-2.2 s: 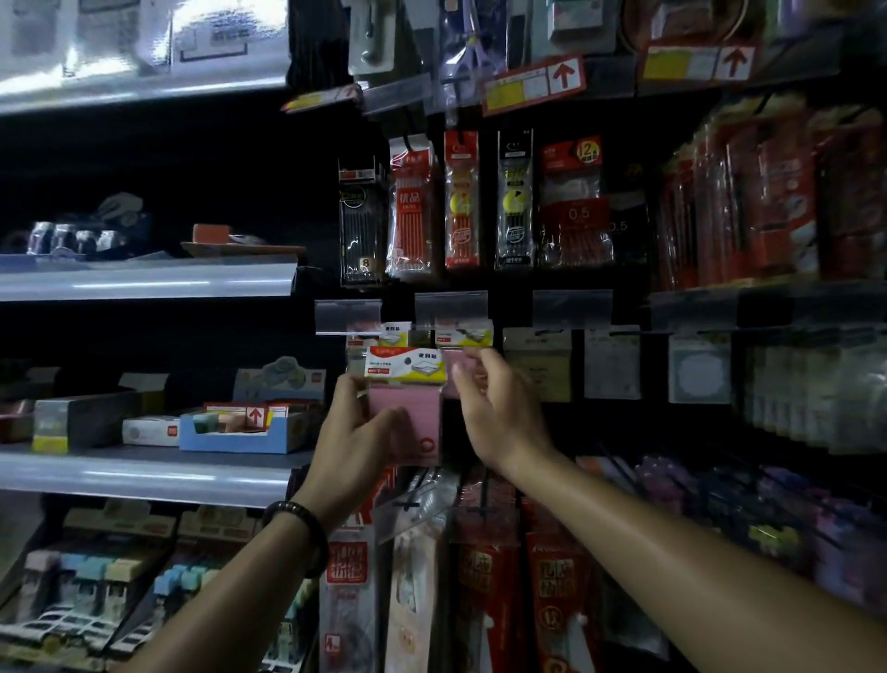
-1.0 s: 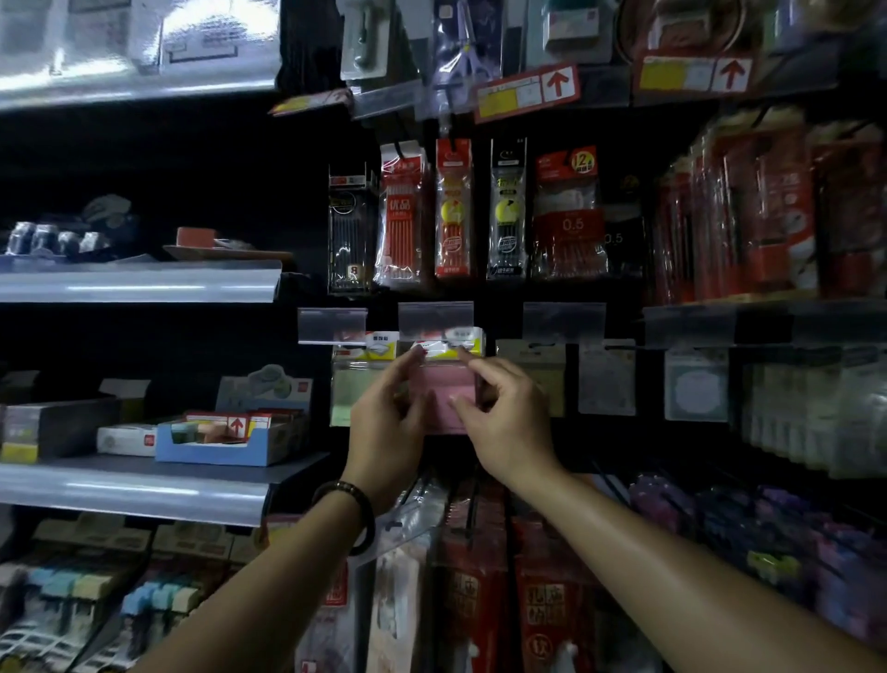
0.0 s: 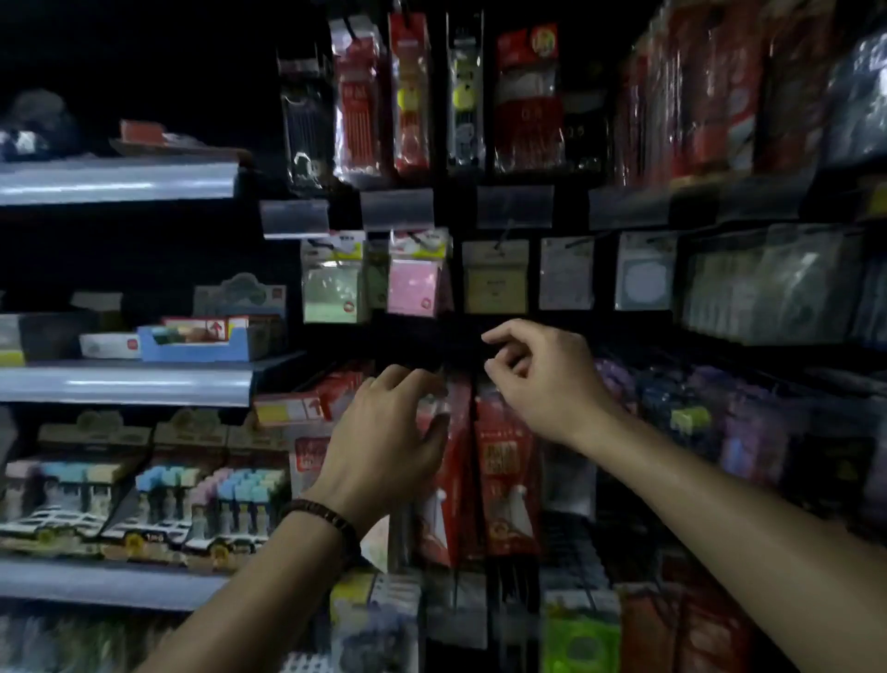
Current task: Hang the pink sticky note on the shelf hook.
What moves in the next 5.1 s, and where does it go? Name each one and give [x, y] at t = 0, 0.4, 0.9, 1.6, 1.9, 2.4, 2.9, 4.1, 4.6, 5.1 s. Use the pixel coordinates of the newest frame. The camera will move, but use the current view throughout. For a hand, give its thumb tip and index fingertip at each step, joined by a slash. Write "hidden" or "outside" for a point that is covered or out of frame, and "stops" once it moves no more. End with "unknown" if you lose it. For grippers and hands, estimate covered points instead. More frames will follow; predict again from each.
pink sticky note pack: hidden hidden hidden outside outside outside outside outside [506, 640] [444, 436]
pink sticky note pack: hidden hidden hidden hidden hidden hidden hidden outside [446, 633] [384, 440]
left hand: [447, 412]/[445, 389] outside outside outside outside outside outside outside [493, 665]/[476, 624] [400, 443]/[399, 421]
right hand: [490, 361]/[483, 342] [622, 663]/[608, 649] outside outside outside outside outside outside [518, 639]/[518, 601] [462, 433]/[461, 401]

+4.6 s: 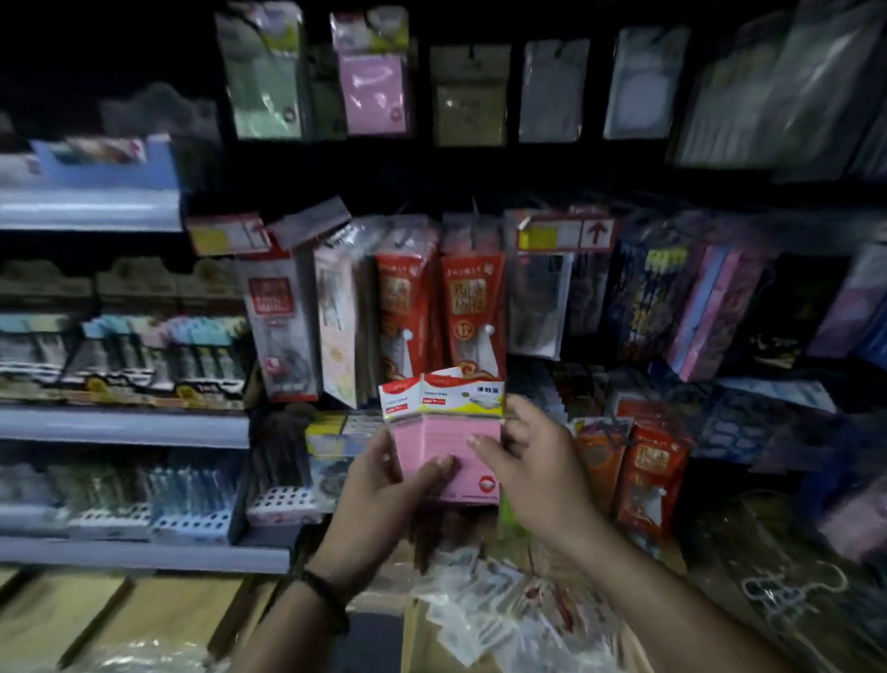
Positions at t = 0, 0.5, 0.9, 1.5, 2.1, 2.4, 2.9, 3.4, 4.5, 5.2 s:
pink sticky note pack: [463, 441] [398, 243] [372, 103] [346, 27] [360, 63] [363, 65] outside hidden hidden hidden
pink sticky note pack: [406, 438] [331, 248] [252, 136] [257, 100] [272, 97] [291, 109] [340, 92] [344, 32] [367, 65] [367, 65]
left hand: [449, 459]/[436, 433] [348, 249]/[347, 227] [244, 125]/[257, 124] [236, 83]/[250, 84] [251, 79]/[263, 77] [270, 94]/[277, 86] [311, 73]/[324, 55] [303, 14]/outside [360, 273]/[373, 274] [507, 645]/[519, 644]
right hand: [474, 442]/[476, 411] [420, 243]/[416, 201] [396, 102]/[390, 54] [367, 36]/outside [373, 53]/[378, 11] [381, 83]/[380, 28] [362, 80]/[344, 23] [374, 24]/outside [474, 174]/[459, 172] [622, 653]/[618, 637]

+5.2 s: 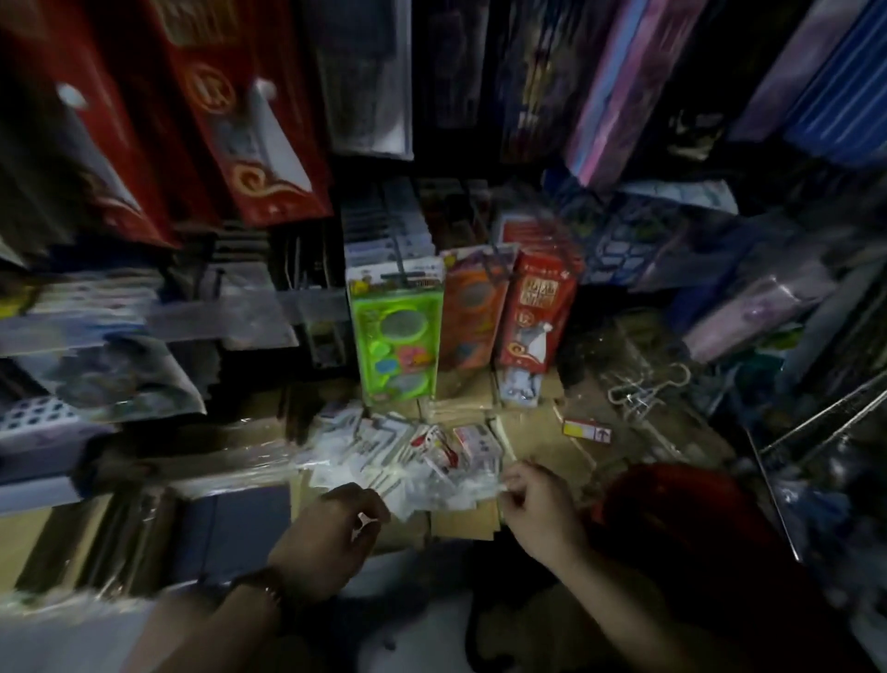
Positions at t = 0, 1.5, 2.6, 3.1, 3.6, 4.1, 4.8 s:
pink sticky note pack: hidden [461, 428] [358, 465] [233, 363] outside hidden hidden
pink sticky note pack: hidden hidden [305, 451] [93, 346] outside hidden hidden
left hand: [377, 523]/[389, 522] [399, 507]/[407, 503] [349, 501]/[341, 444] [194, 393]/[191, 328] outside unknown
right hand: [501, 495]/[497, 481] [477, 442]/[474, 413] [403, 462]/[392, 391] [325, 377]/[268, 279] [154, 78]/outside unknown

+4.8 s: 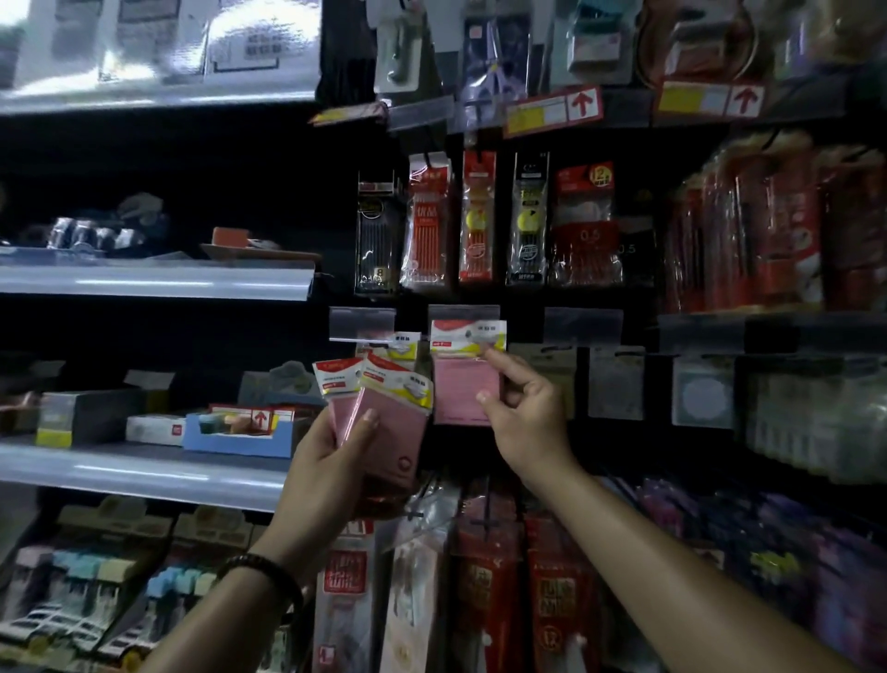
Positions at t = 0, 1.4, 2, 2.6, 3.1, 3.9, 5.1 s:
pink sticky note pack: [467, 372] [471, 354] hidden hidden hidden hidden hidden
pink sticky note pack: [391, 423] [450, 424] [467, 372] [469, 377] [467, 377] hidden hidden
pink sticky note pack: [341, 402] [389, 416] [391, 425] [398, 428] [395, 419] [454, 381] [461, 377]
left hand: [369, 410]/[382, 401] [439, 427]/[431, 414] [401, 424]/[405, 416] [408, 423]/[410, 418] [392, 427]/[409, 409] [453, 425]/[424, 358] [464, 461]/[470, 466]
right hand: [482, 398]/[477, 346] [456, 444]/[461, 386] [487, 393]/[485, 342] [481, 390]/[480, 342] [477, 409]/[493, 365] [472, 399]/[469, 350] [512, 458]/[515, 426]

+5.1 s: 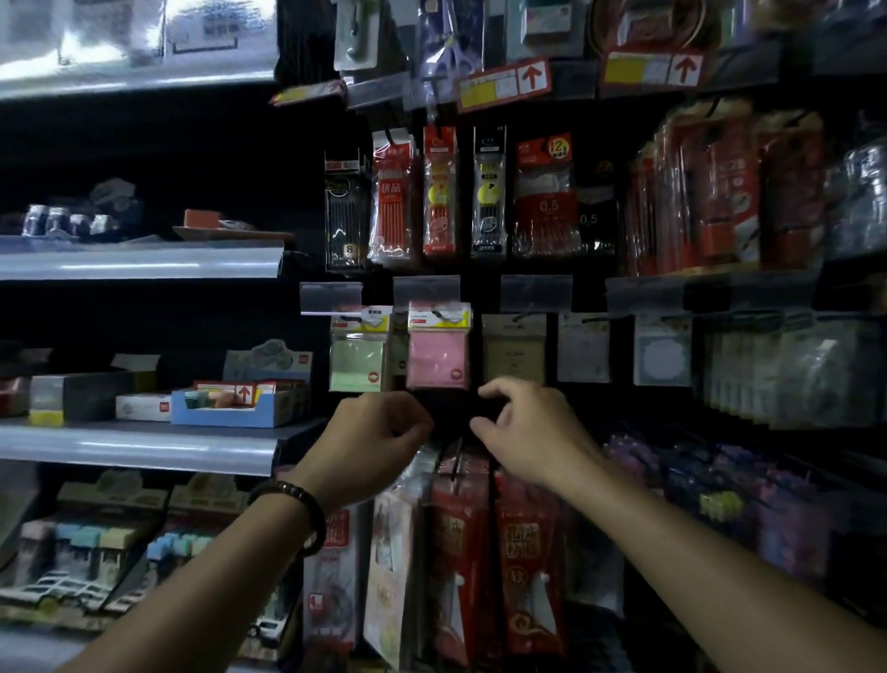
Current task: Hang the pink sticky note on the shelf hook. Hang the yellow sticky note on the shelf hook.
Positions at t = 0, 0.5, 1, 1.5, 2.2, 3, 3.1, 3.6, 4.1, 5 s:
yellow sticky note pack: hidden hidden hidden outside outside outside outside outside outside [561, 481]
yellow sticky note pack: hidden hidden hidden hidden hidden outside outside outside outside [444, 511]
left hand: [427, 420]/[433, 424] outside outside outside outside outside outside outside outside [414, 506]/[426, 495]
right hand: [472, 416]/[477, 388] outside outside outside outside outside outside outside outside [595, 471]/[585, 441]

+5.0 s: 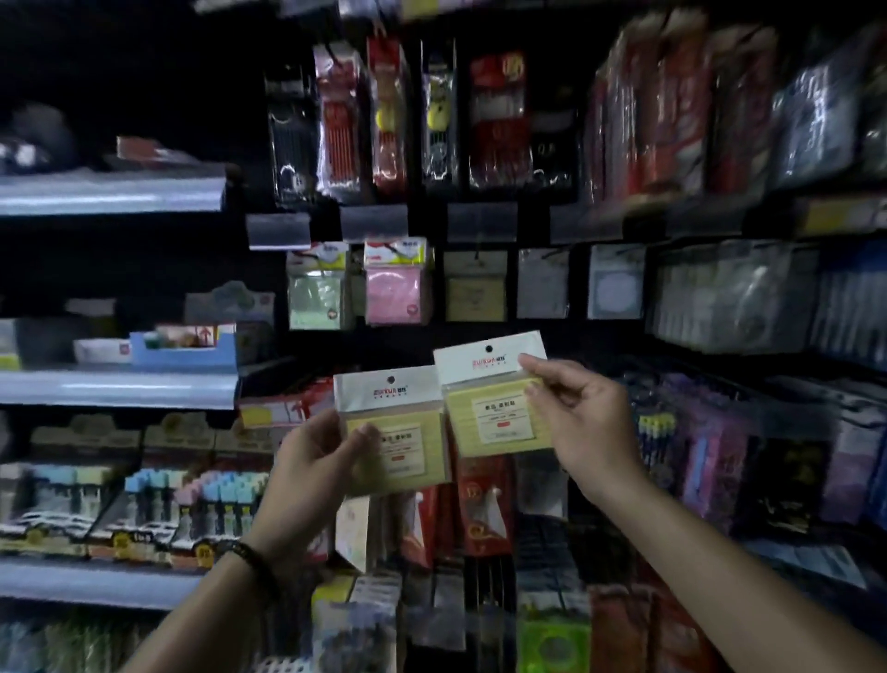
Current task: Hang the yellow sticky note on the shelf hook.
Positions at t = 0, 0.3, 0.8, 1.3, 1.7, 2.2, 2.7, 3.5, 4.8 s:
yellow sticky note pack: [493, 395] [478, 299] [472, 277] [478, 277] [476, 283] [475, 247] [475, 247] hidden hidden
yellow sticky note pack: [394, 430] [373, 356] [381, 332] [390, 332] [407, 326] [437, 324] [473, 312] [479, 286] hidden
left hand: [365, 426]/[377, 416] [344, 351]/[351, 335] [356, 326]/[363, 311] [365, 325]/[373, 313] [382, 320]/[391, 312] [411, 314]/[421, 304] [444, 309]/[448, 298] [436, 351]/[432, 334] outside
right hand: [532, 390]/[523, 362] [513, 297]/[508, 271] [506, 274]/[505, 251] [514, 273]/[511, 250] [500, 284]/[502, 258] [512, 293]/[513, 272] [506, 301]/[499, 283] [506, 273]/[501, 262] outside

